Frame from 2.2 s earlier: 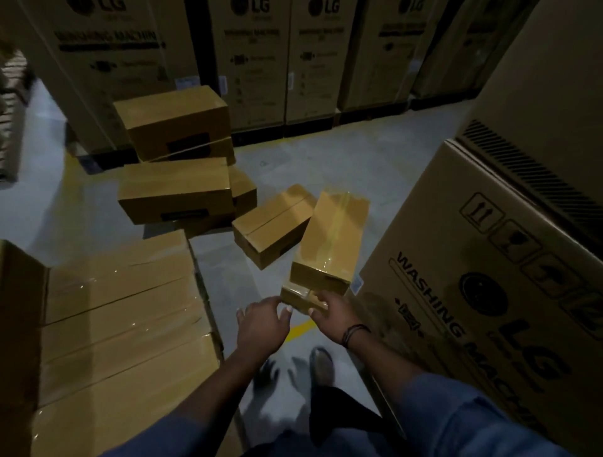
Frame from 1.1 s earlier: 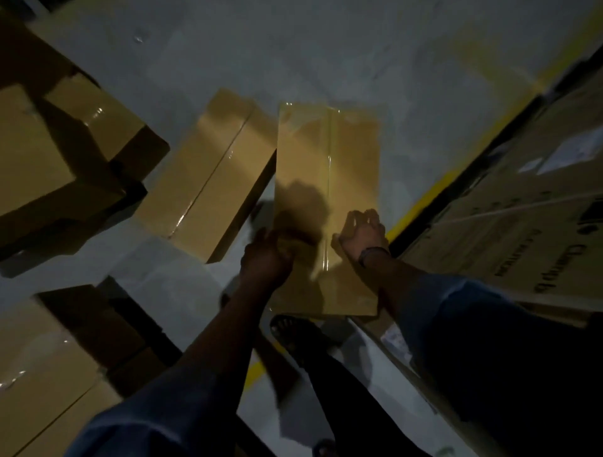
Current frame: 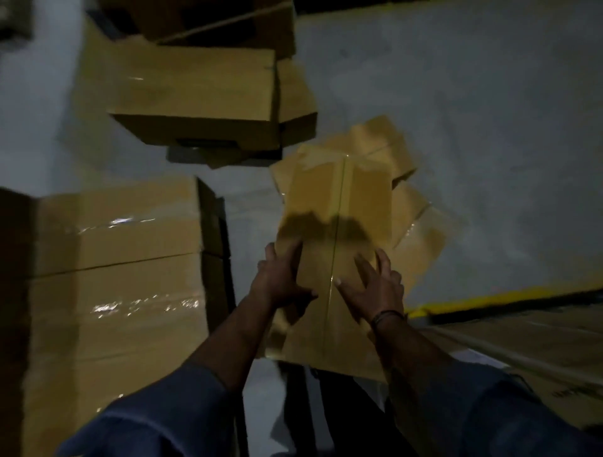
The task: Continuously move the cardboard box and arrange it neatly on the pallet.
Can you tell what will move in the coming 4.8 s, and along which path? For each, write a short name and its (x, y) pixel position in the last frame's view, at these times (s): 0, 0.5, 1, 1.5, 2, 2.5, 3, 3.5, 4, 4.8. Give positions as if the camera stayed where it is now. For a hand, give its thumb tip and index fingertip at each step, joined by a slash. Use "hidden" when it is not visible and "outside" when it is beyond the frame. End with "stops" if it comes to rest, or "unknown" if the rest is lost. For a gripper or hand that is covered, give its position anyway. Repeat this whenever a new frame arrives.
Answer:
taped brown cardboard box: (334, 259) (183, 381) outside outside outside outside outside outside outside outside
left hand: (317, 296)/(298, 238) outside outside outside outside outside outside outside outside outside
right hand: (336, 280)/(355, 258) outside/(177, 414) outside outside outside outside outside outside outside outside

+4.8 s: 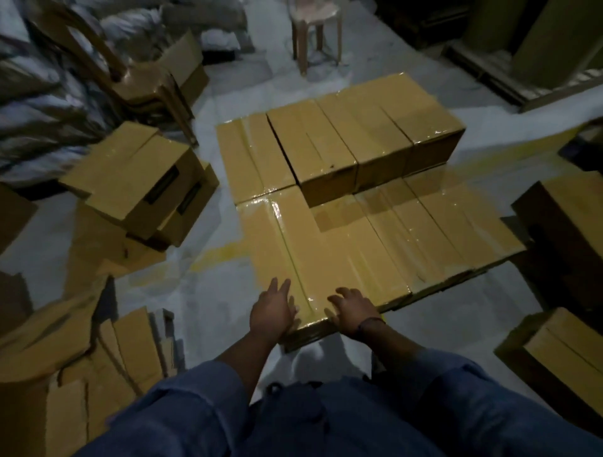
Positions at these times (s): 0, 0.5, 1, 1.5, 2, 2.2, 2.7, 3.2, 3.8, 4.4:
taped brown cardboard box: (567, 221) (567, 221) (567, 221) (567, 221) (567, 221) (567, 221) (567, 221) (602, 220) outside (566, 169)
left hand: (294, 302)/(286, 278) (329, 296)/(325, 268) (442, 289)/(439, 261) (527, 268)/(522, 246) outside/(601, 193) outside outside outside/(587, 207) outside/(586, 167) (591, 160)/(540, 135)
right hand: (330, 312)/(331, 298) (363, 301)/(371, 288) (486, 299)/(492, 291) (583, 293)/(591, 288) outside outside outside outside outside (592, 153)/(584, 137)

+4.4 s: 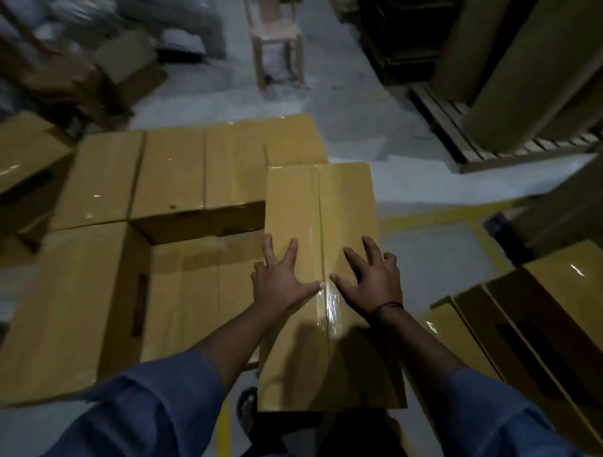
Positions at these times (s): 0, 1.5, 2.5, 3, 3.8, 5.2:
taped brown cardboard box: (325, 283) (168, 310) (156, 309) (151, 307) (156, 297) (148, 289)
left hand: (327, 285)/(294, 237) (150, 317)/(133, 285) (120, 417)/(118, 345) (110, 410)/(115, 344) (113, 391)/(116, 336) (107, 374)/(112, 329)
right hand: (333, 275)/(347, 250) (157, 310)/(170, 285) (152, 408)/(160, 351) (146, 400)/(152, 349) (149, 385)/(152, 338) (139, 353)/(156, 324)

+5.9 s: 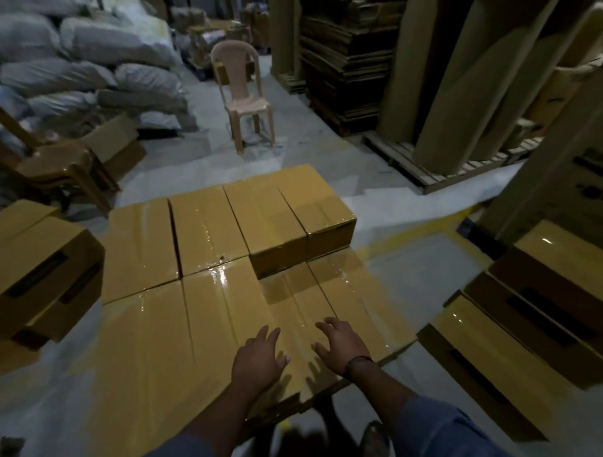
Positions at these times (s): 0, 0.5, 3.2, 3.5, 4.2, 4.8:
taped brown cardboard box: (556, 278) (556, 278) (601, 257) (574, 231) (454, 239) (369, 293)
left hand: (291, 354)/(278, 324) (401, 309)/(386, 288) unknown
right hand: (314, 342)/(318, 323) (420, 299)/(421, 287) (600, 261)/outside (579, 250)/(578, 233) (448, 244)/(448, 229) (368, 295)/(363, 272)

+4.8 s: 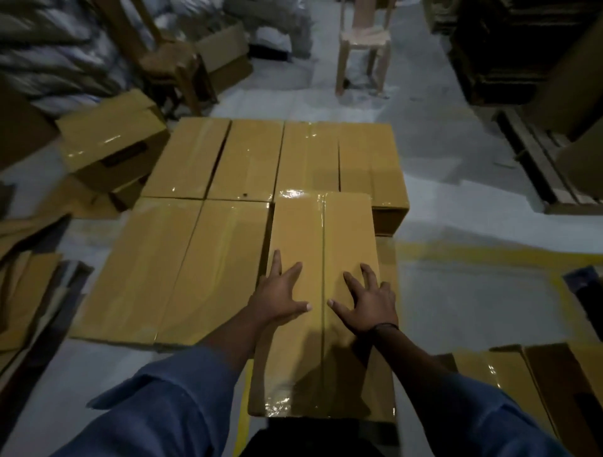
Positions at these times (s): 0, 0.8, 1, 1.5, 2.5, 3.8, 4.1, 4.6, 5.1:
taped brown cardboard box: (323, 300) (294, 297) (295, 298) (294, 302) (298, 282) (316, 262) stops
left hand: (312, 307)/(299, 260) (280, 309)/(277, 280) (275, 340)/(274, 298) (258, 376)/(272, 318) (274, 358)/(271, 309) (364, 320)/(347, 307) (377, 324)/(360, 315) (420, 335)/(410, 321) (501, 362)/(475, 349)
right hand: (330, 300)/(346, 272) (303, 306)/(312, 285) (298, 331)/(309, 299) (300, 373)/(301, 330) (304, 334)/(320, 308) (364, 310)/(366, 313) (408, 320)/(415, 323) (440, 350)/(451, 352) (524, 390)/(535, 394)

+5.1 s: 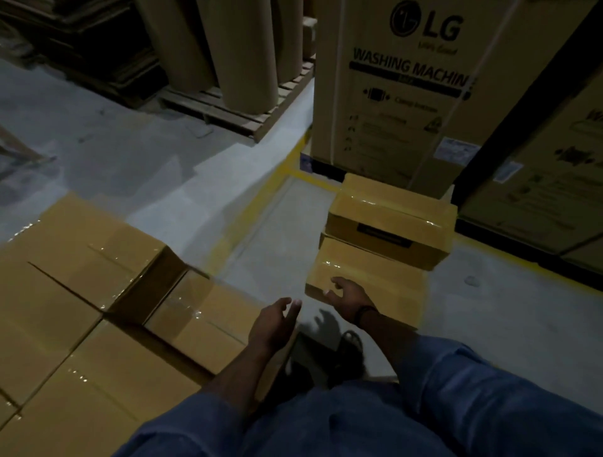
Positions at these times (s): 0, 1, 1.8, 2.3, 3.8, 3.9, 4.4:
taped brown cardboard box: hidden (496, 380) (450, 420) (450, 401) (240, 291) (238, 304) (210, 329)
left hand: (300, 299)/(290, 301) (385, 300)/(374, 305) (435, 411)/(437, 391) (430, 404)/(444, 372) (253, 313)/(201, 307) (248, 323)/(196, 321) (231, 357)/(186, 354)
right hand: (326, 292)/(333, 281) (403, 294)/(406, 294) (440, 437)/(463, 452) (441, 411)/(467, 424) (251, 297)/(250, 271) (248, 307)/(244, 281) (227, 329)/(218, 307)

